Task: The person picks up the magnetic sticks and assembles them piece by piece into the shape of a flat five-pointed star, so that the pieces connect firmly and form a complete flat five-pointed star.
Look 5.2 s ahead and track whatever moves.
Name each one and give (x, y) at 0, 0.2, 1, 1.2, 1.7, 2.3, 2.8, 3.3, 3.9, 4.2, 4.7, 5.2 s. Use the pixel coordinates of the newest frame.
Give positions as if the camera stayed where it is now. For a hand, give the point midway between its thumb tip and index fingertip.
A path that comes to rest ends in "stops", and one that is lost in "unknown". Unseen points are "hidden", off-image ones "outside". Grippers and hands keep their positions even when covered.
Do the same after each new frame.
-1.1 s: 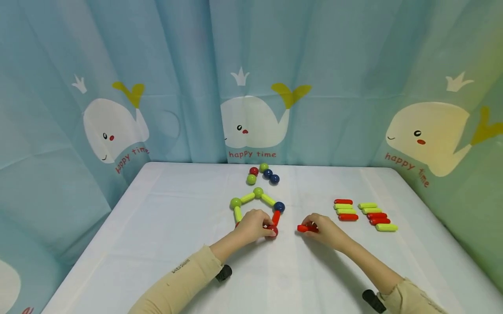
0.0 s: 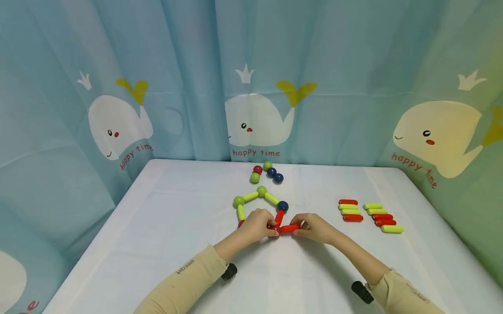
magnetic stick-and-ball pentagon assembly: (260, 212) (260, 212) (260, 212) (260, 212) (260, 212) (261, 212) (260, 212) (260, 212) (260, 212) (260, 213) (258, 214) (250, 215)
red magnetic stick: (289, 229) (290, 229) (290, 229) (290, 229) (290, 229) (290, 229) (290, 229) (290, 229) (290, 229) (290, 229) (285, 234) (266, 244)
red magnetic stick: (353, 218) (353, 218) (352, 219) (352, 218) (355, 223) (348, 222) (323, 218) (301, 213) (292, 215) (292, 216) (290, 221) (276, 234)
left hand: (287, 231) (287, 231) (288, 231) (287, 231) (287, 231) (287, 232) (287, 233) (287, 233) (287, 233) (287, 234) (281, 237) (262, 239)
right hand: (302, 230) (311, 231) (359, 224) (363, 222) (363, 225) (355, 226) (330, 223) (309, 217) (301, 217) (301, 218) (298, 223) (293, 215)

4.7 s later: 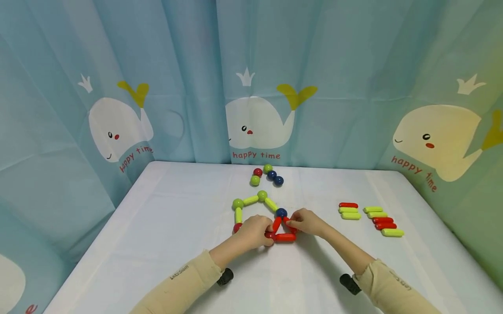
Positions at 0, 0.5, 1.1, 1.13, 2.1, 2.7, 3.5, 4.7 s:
magnetic stick-and-ball pentagon assembly: (259, 217) (250, 218) (245, 218) (246, 218) (249, 216) (252, 213) stops
red magnetic stick: (285, 237) (266, 247) (251, 251) (251, 251) (274, 240) (281, 229) stops
red magnetic stick: (290, 224) (276, 237) (264, 244) (265, 244) (280, 228) (283, 217) stops
dark blue magnetic ball: (278, 181) (278, 181) (278, 181) (278, 181) (284, 186) (289, 191) (298, 214) (297, 224)
left hand: (281, 240) (262, 242) (249, 244) (249, 243) (270, 241) (280, 233) stops
right hand: (299, 226) (293, 217) (289, 190) (289, 189) (292, 187) (296, 192) (304, 214) (300, 227)

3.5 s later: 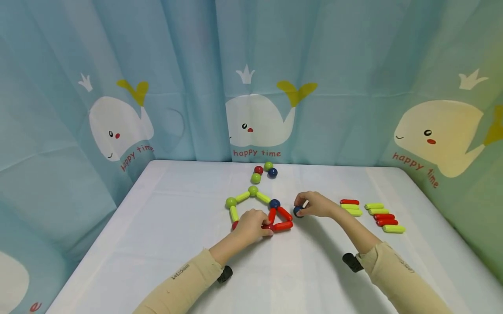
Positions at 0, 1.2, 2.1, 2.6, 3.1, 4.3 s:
magnetic stick-and-ball pentagon assembly: (252, 211) (252, 210) (252, 215) (246, 217) stops
red magnetic stick: (282, 227) (282, 227) (257, 247) (235, 252) stops
red magnetic stick: (284, 214) (284, 214) (272, 239) (249, 249) stops
dark blue magnetic ball: (299, 211) (298, 222) (271, 258) (240, 264) stops
left hand: (281, 230) (281, 230) (256, 238) (250, 242) (250, 240) (268, 237)
right hand: (305, 211) (301, 224) (282, 259) (274, 262) (318, 232) (363, 217)

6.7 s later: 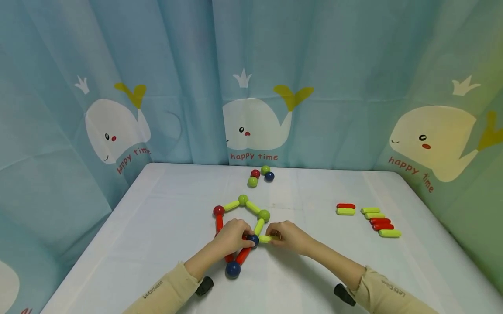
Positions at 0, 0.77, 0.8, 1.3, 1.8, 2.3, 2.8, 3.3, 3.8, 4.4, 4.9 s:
lime green magnetic stick: (346, 211) (346, 211) (346, 211) (344, 212) (345, 215) (334, 219) (305, 225) (286, 222) (273, 219) stops
right hand: (278, 241) (303, 224) (307, 221) (353, 213) (355, 217) (342, 221) (314, 226) (294, 222) (283, 218) stops

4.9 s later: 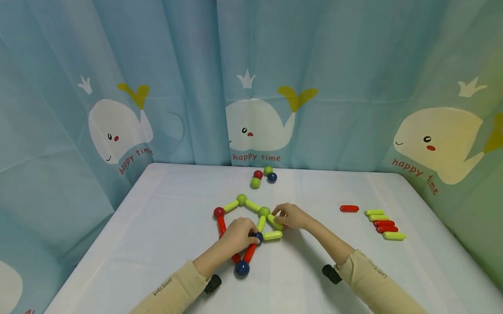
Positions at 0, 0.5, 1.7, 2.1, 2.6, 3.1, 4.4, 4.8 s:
green magnetic ball: (255, 183) (255, 183) (256, 182) (257, 183) (264, 186) (271, 190) (290, 232) (287, 232)
right hand: (283, 218) (278, 199) (265, 182) (264, 185) (270, 187) (278, 190) (299, 230) (295, 233)

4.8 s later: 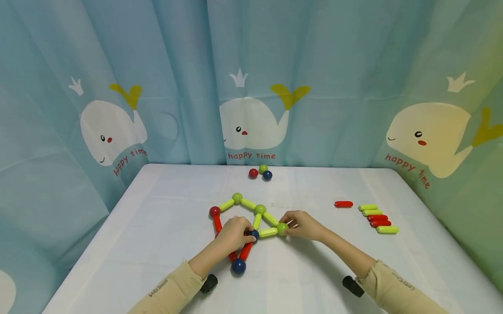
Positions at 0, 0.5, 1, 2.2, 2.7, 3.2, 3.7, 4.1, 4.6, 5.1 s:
magnetic stick-and-ball pentagon assembly: (237, 219) (242, 217) (252, 219) stops
red magnetic stick: (233, 256) hidden hidden (216, 214) stops
red magnetic stick: (246, 250) (243, 251) hidden (212, 225) (219, 228) stops
dark blue magnetic ball: (238, 267) (232, 264) hidden (205, 223) stops
lime green magnetic stick: (268, 232) (268, 236) (264, 248) (236, 251) (238, 256) hidden hidden hidden hidden hidden
lime green magnetic stick: (270, 219) (275, 224) (277, 240) (252, 251) stops
green magnetic ball: (282, 229) (284, 237) (279, 257) (240, 265) (244, 263) stops
lime green magnetic stick: (387, 229) (387, 229) (387, 229) (387, 229) (387, 230) (386, 230) (386, 232) (386, 231) (369, 230) (336, 224)
left hand: (264, 236) (264, 238) (260, 240) (255, 237) (270, 240) (275, 240) (277, 236) stops
right hand: (291, 230) (294, 240) (290, 261) (307, 245) (361, 226) (392, 227) (397, 233) (396, 233) (378, 232) (344, 225)

